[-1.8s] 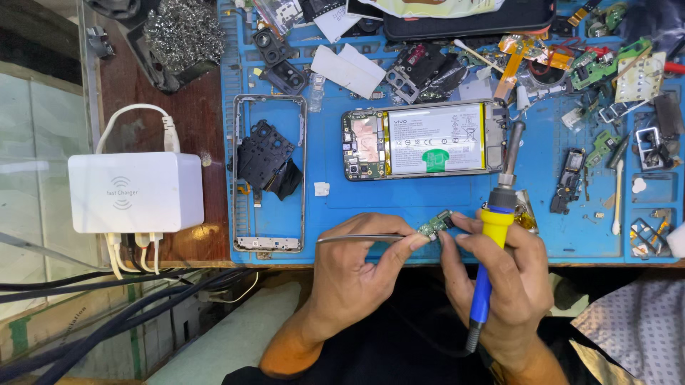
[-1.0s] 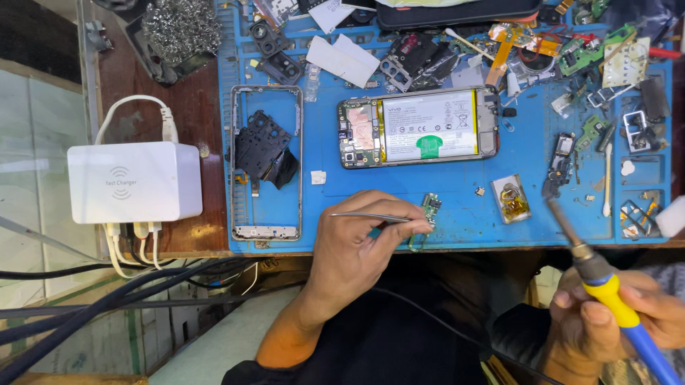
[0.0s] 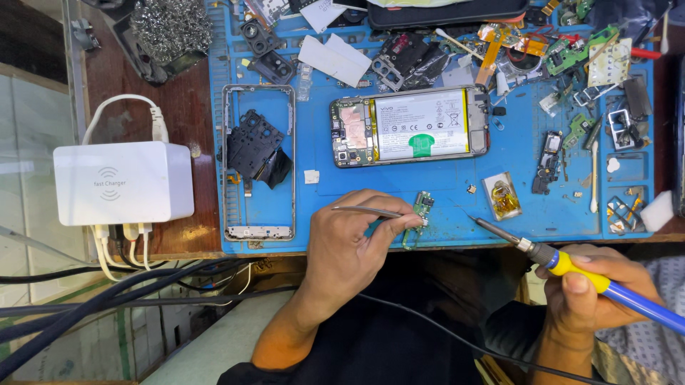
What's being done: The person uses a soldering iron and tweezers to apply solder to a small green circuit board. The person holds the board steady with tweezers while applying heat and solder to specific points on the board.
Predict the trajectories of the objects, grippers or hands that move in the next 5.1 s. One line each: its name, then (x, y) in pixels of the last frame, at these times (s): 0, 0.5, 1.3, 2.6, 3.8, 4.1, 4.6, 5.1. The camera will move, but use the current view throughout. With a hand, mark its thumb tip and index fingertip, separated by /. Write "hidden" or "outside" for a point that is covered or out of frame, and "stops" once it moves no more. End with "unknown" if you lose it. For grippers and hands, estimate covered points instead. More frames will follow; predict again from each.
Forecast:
blue and yellow soldering iron: (574, 271) (575, 270) (575, 267) (572, 261) (563, 249) (561, 247) stops
right hand: (575, 273)/(585, 266) (578, 273)/(585, 267) (579, 269)/(585, 264) (583, 261)/(585, 262) (564, 246)/(572, 244) (561, 243)/(569, 241) (569, 242)/(572, 235) (566, 237)/(570, 235)

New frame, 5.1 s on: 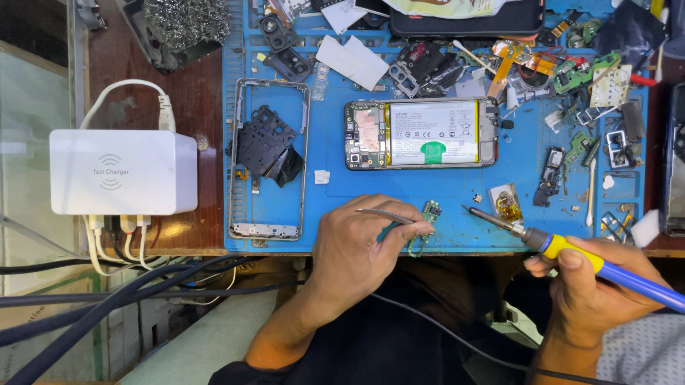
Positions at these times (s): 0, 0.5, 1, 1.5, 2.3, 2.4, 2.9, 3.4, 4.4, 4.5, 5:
blue and yellow soldering iron: (565, 251) (565, 252) (571, 254) (570, 254) (570, 253) (570, 253) (540, 298) (521, 296) stops
right hand: (574, 246)/(575, 244) (570, 249)/(573, 248) (576, 253)/(580, 253) (577, 251)/(578, 250) (578, 250)/(577, 255) (577, 250)/(576, 254) (539, 305)/(550, 285) (510, 294)/(531, 282) stops

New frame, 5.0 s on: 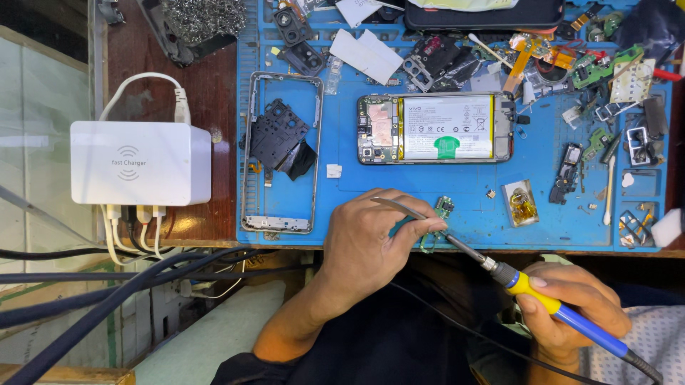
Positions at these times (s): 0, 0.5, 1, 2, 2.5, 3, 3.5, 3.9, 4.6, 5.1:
blue and yellow soldering iron: (531, 290) (533, 293) (531, 293) (536, 295) (535, 295) (571, 296) (582, 274) (582, 274) (581, 280) (558, 291)
right hand: (520, 289)/(540, 278) (524, 292)/(542, 279) (520, 290)/(537, 282) (526, 293)/(544, 283) (527, 292)/(542, 282) (569, 296)/(581, 290) (582, 270)/(593, 270) (581, 271)/(592, 271) (583, 275)/(590, 273) (552, 293)/(563, 282)

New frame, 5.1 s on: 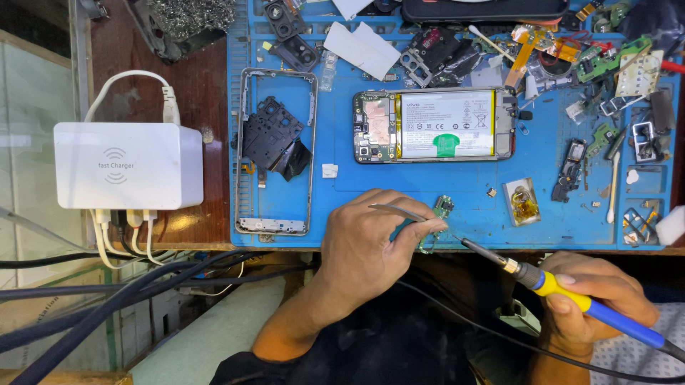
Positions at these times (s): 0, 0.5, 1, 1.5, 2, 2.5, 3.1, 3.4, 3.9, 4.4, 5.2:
blue and yellow soldering iron: (560, 290) (566, 290) (556, 286) (574, 287) (586, 283) (572, 278) (570, 274) (575, 274) stops
right hand: (554, 292)/(565, 280) (564, 291)/(581, 281) (551, 285)/(571, 275) (577, 290)/(585, 280) (603, 278)/(594, 285) (582, 276)/(580, 273) (579, 269)/(578, 273) (590, 268)/(583, 277) (587, 267)/(580, 276) (593, 261)/(587, 277) (592, 264)/(585, 279)

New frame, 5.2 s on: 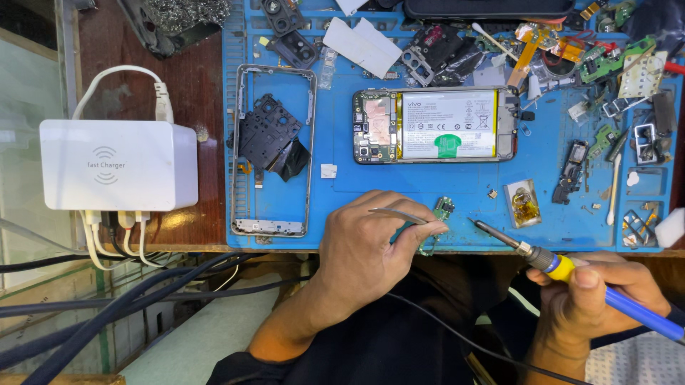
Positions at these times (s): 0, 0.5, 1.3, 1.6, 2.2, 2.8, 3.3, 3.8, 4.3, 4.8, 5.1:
blue and yellow soldering iron: (574, 275) (575, 276) (576, 272) (576, 273) (583, 280) (552, 290) (545, 287) (546, 287) (547, 287) (554, 289) (576, 294)
right hand: (589, 266)/(581, 280) (591, 264)/(581, 280) (594, 261)/(583, 279) (595, 262)/(582, 280) (597, 274)/(587, 281) (555, 285)/(565, 275) (550, 285)/(561, 272) (551, 283)/(561, 272) (553, 282)/(562, 272) (561, 281)/(567, 274) (590, 298)/(590, 286)

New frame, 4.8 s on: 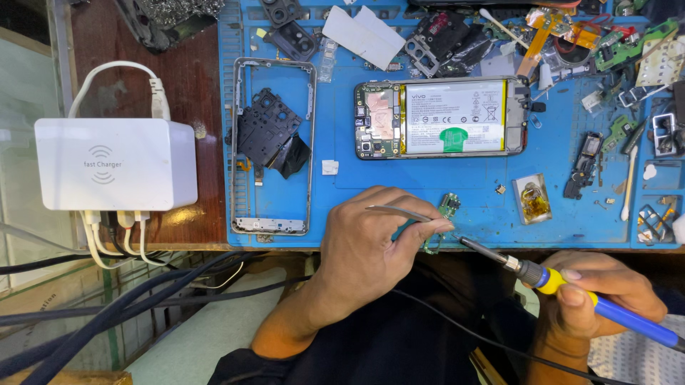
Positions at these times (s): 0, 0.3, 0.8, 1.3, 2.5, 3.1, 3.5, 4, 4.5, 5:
blue and yellow soldering iron: (563, 288) (586, 293) (513, 248) (620, 237) (596, 289) (586, 278) (586, 278) (553, 281) stops
small box of amber rosin flux: (532, 199) (532, 199) (532, 199) (532, 199) (487, 205) stops
right hand: (570, 280)/(577, 272) (600, 297)/(601, 284) (431, 265)/(488, 260) (526, 236)/(582, 243) (597, 295)/(607, 283) (583, 280)/(588, 266) (589, 281)/(592, 271) (553, 282)/(554, 272) (558, 283)/(556, 269) (560, 282)/(559, 272)

